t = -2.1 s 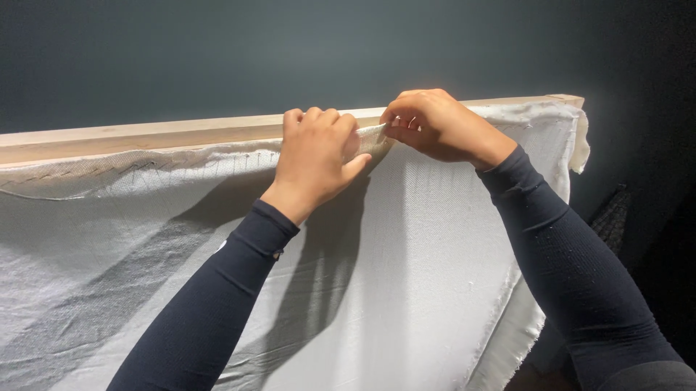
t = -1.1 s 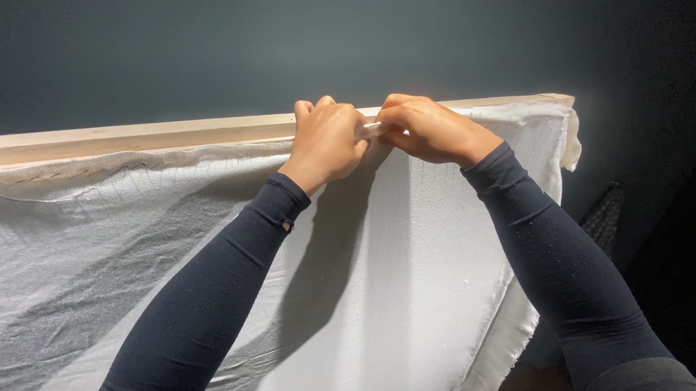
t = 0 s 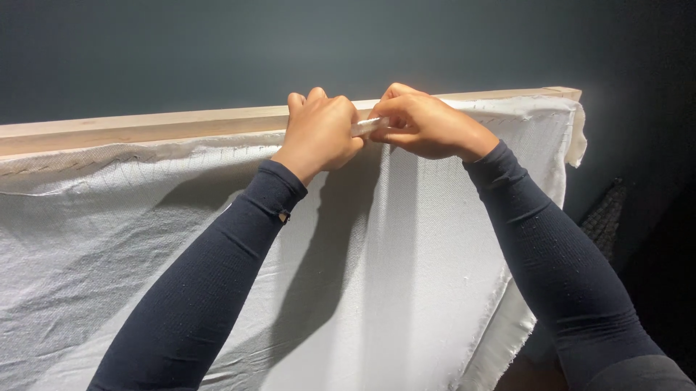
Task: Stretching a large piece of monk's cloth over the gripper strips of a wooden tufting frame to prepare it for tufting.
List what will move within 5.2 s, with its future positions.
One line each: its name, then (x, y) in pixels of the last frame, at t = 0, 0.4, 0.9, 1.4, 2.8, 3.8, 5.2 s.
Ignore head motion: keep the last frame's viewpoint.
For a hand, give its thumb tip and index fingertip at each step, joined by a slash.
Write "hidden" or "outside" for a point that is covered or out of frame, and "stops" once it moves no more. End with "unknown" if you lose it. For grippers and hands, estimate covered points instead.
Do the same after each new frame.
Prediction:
left hand: (360, 141)/(351, 132) (360, 136)/(355, 125) (357, 135)/(351, 121) (352, 147)/(341, 120) (329, 141)/(319, 133) (334, 136)/(321, 138) (335, 138)/(323, 124)
right hand: (370, 141)/(376, 128) (369, 138)/(373, 126) (371, 131)/(379, 117) (372, 128)/(376, 115) (356, 133)/(370, 120) (356, 131)/(378, 126) (351, 134)/(358, 115)

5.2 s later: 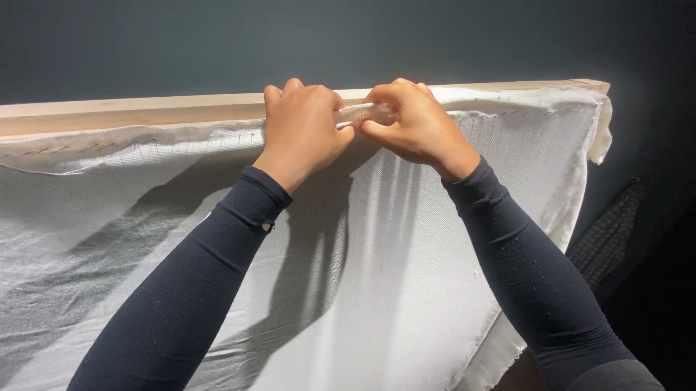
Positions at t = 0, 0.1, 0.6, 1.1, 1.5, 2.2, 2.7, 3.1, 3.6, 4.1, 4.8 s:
large white monk's cloth: (335, 241) (333, 242) (329, 241) (326, 242) (325, 242) (327, 243) (329, 249) (329, 255) (330, 261) (333, 248) (340, 250)
left hand: (347, 127)/(335, 112) (343, 132)/(333, 114) (331, 129)/(324, 124) (330, 129)/(323, 126) (328, 126)/(322, 124) (328, 124)/(320, 119) (327, 109)/(321, 111) (337, 141)/(335, 133) (346, 186)/(345, 153) (346, 208)/(350, 164) (349, 219)/(347, 172)
right hand: (364, 124)/(373, 104) (364, 124)/(372, 104) (361, 130)/(358, 113) (338, 133)/(345, 122) (339, 130)/(346, 119) (345, 130)/(353, 107) (368, 146)/(372, 135) (367, 152)/(371, 135) (411, 174)/(429, 142) (438, 204)/(474, 172) (414, 219)/(454, 179)

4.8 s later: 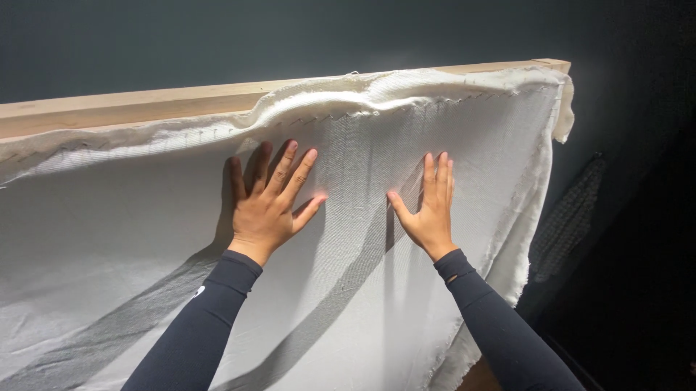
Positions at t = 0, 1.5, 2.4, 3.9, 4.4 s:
large white monk's cloth: (313, 232) (275, 248) (285, 242) (297, 252) (303, 253)
left hand: (321, 201)/(314, 154) (311, 171)/(282, 128) (244, 129)/(216, 83) (279, 133)/(269, 112) (269, 128)/(261, 122)
right hand: (390, 198)/(429, 155) (266, 110)/(274, 98) (258, 117)/(264, 105) (288, 122)/(290, 111) (282, 135)/(292, 120)

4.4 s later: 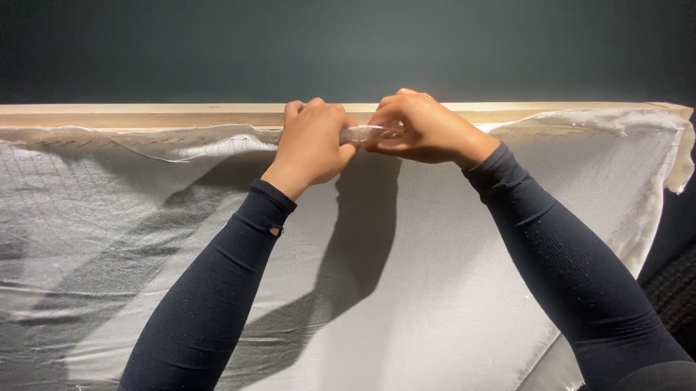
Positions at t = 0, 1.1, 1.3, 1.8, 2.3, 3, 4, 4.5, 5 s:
left hand: (356, 143)/(349, 138) (358, 136)/(351, 133) (357, 136)/(350, 134) (354, 139)/(349, 130) (357, 142)/(346, 133) (356, 144)/(347, 130) (354, 135)/(344, 126) (356, 132)/(345, 123) (372, 136)/(358, 121)
right hand: (368, 148)/(375, 137) (369, 138)/(369, 133) (365, 139)/(368, 131) (362, 140)/(371, 132) (358, 144)/(373, 134) (360, 145)/(372, 135) (380, 136)/(386, 130) (382, 136)/(387, 126) (381, 128)/(389, 122)

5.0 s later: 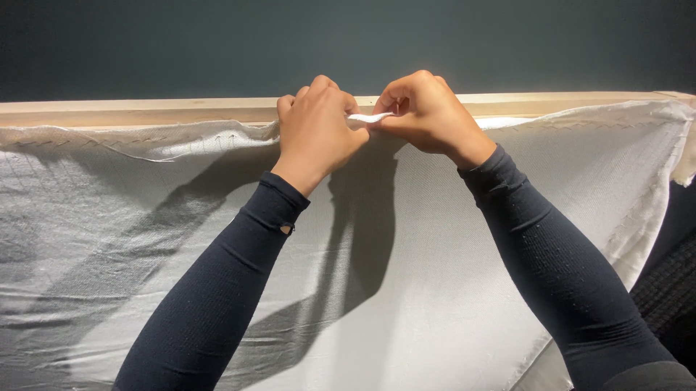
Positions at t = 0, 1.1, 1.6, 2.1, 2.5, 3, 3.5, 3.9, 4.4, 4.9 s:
left hand: (367, 131)/(352, 116) (341, 142)/(322, 120) (336, 138)/(323, 119) (335, 135)/(322, 124) (326, 143)/(314, 131) (324, 143)/(312, 135) (325, 142)/(311, 136) (325, 130)/(309, 114) (326, 127)/(306, 116) (319, 144)/(306, 124)
right hand: (376, 123)/(383, 116) (370, 108)/(370, 99) (352, 132)/(356, 121) (344, 146)/(346, 139) (342, 147)/(346, 141) (339, 146)/(346, 139) stops

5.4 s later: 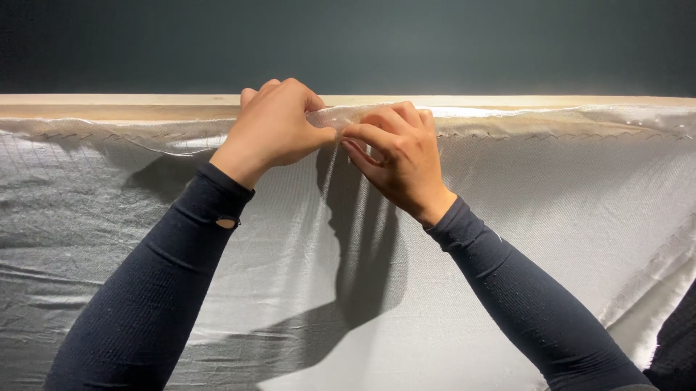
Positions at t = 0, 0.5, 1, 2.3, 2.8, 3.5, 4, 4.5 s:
left hand: (330, 135)/(322, 124) (327, 142)/(312, 117) (326, 141)/(311, 123) (322, 143)/(304, 122) (314, 144)/(301, 129) (309, 138)/(294, 123) (306, 137)/(293, 123) (313, 135)/(300, 123)
right hand: (345, 147)/(348, 135) (345, 142)/(347, 137) (336, 147)/(339, 138) (332, 145)/(333, 138) (332, 142)/(336, 138) (327, 143)/(333, 139) stops

